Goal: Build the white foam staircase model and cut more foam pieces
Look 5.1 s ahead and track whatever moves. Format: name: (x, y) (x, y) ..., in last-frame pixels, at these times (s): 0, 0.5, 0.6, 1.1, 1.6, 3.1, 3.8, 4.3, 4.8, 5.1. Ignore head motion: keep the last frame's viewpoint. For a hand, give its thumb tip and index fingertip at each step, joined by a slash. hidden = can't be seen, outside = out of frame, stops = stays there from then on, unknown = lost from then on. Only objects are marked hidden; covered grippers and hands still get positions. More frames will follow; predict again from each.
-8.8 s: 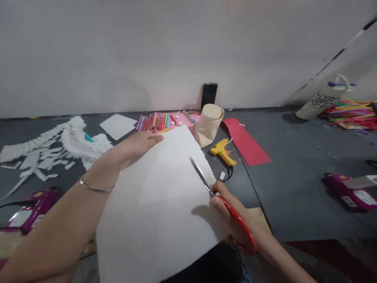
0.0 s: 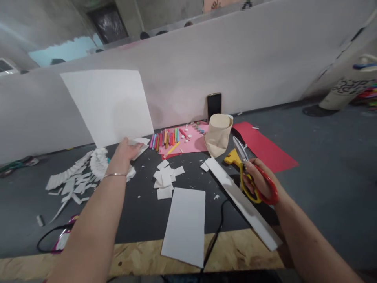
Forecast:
red and yellow handled scissors: (251, 171) (252, 172) (252, 172) (252, 173) (251, 175) (245, 186) (230, 177) (255, 154) (220, 172) (221, 172)
large white foam sheet: hidden (138, 106) (134, 108) (103, 121) (119, 129) (128, 135) stops
long white foam strip: (242, 202) (242, 202) (242, 202) (242, 202) (242, 202) (241, 190) (215, 182) (202, 148) (210, 140) (212, 144)
small white foam rectangle: hidden hidden hidden hidden hidden (165, 170) (182, 174) (177, 171) (194, 176) (197, 178)
right hand: (245, 161)/(247, 167) (244, 161)/(246, 167) (244, 162)/(245, 168) (243, 163)/(244, 169) (243, 165)/(247, 172) (237, 184)/(233, 175) (222, 179)/(216, 173) (236, 153)/(248, 138) (203, 181)/(211, 167) (206, 177)/(215, 166)

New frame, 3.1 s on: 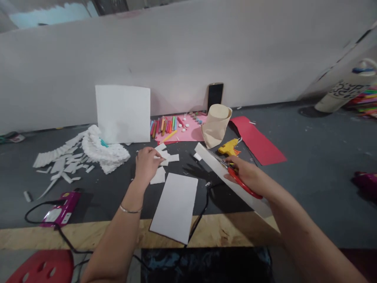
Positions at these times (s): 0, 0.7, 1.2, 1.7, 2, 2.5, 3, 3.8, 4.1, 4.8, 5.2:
red and yellow handled scissors: (234, 175) (221, 164) (249, 143) (213, 158) (214, 159) (217, 158) stops
long white foam strip: (230, 178) (207, 168) (198, 135) (207, 126) (208, 131) stops
small white foam rectangle: (159, 156) (176, 160) (171, 157) (187, 161) (190, 164) (195, 163) (196, 164) stops
left hand: (161, 158)/(160, 158) (172, 158)/(169, 158) (169, 156)/(165, 157) (187, 164)/(186, 162) (191, 168)/(189, 164) (194, 173)/(192, 162) (195, 172)/(195, 168) (196, 173)/(198, 168) (196, 172)/(198, 170) stops
right hand: (227, 172)/(225, 164) (214, 166)/(209, 160) (231, 141)/(243, 127) (195, 166)/(205, 154) (199, 163)/(209, 154) (203, 160)/(208, 152) stops

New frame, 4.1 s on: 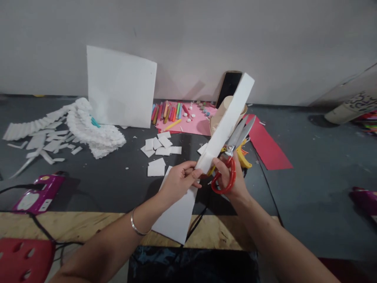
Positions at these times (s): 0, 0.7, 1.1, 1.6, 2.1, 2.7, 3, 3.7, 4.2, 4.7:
red and yellow handled scissors: (229, 156) (230, 156) (230, 156) (232, 155) (230, 156) (232, 156) (231, 156) (230, 155) (225, 171) hidden
long white foam strip: (225, 125) (227, 126) (227, 127) (226, 129) (228, 130) (226, 133) (225, 132) (229, 122) (211, 109) (221, 119)
small white foam rectangle: (204, 164) (204, 163) (204, 163) (207, 162) (204, 162) (207, 162) (207, 163) (200, 158) (180, 145) (187, 151)
left hand: (204, 170)/(204, 167) (204, 167)/(203, 167) (204, 167)/(202, 168) (207, 174)/(204, 168) (203, 167)/(201, 171) (207, 171)/(205, 169) (204, 170)/(204, 171) (198, 162)/(195, 163) (178, 149)/(176, 149) (187, 154)/(184, 154)
right hand: (214, 158)/(219, 150) (216, 156)/(218, 149) (215, 156)/(219, 150) (217, 155)/(221, 149) (215, 157)/(221, 150) (218, 154)/(221, 148) (217, 155)/(220, 148) (218, 155)/(222, 149) (215, 178)/(218, 173) unknown

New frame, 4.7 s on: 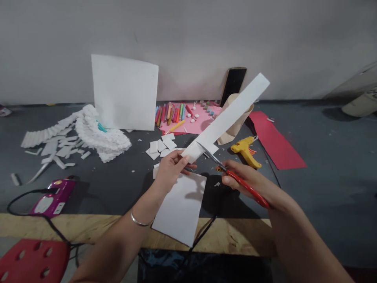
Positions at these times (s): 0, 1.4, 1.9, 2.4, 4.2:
red and yellow handled scissors: hidden (228, 174) (227, 174) (235, 165) (234, 164)
long white foam strip: (226, 118) (220, 126) (221, 125) (209, 125) (209, 125)
small white foam rectangle: (192, 153) (192, 155) (192, 155) (205, 166) (211, 166)
left hand: (192, 156)/(189, 156) (192, 157)/(189, 161) (193, 158)/(189, 161) (204, 170)/(199, 169) unknown

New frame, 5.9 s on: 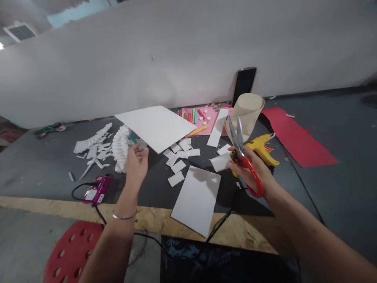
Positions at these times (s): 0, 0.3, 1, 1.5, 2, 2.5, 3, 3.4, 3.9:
large white foam sheet: (156, 126) (159, 120) (148, 123) stops
left hand: (147, 148)/(142, 146) (166, 134)/(166, 134) (189, 133)/(191, 138) (225, 168)/(224, 152) (222, 168)/(220, 155) (215, 161)/(216, 158) (215, 158)/(216, 158) (221, 165)/(216, 166) (216, 167)/(217, 165)

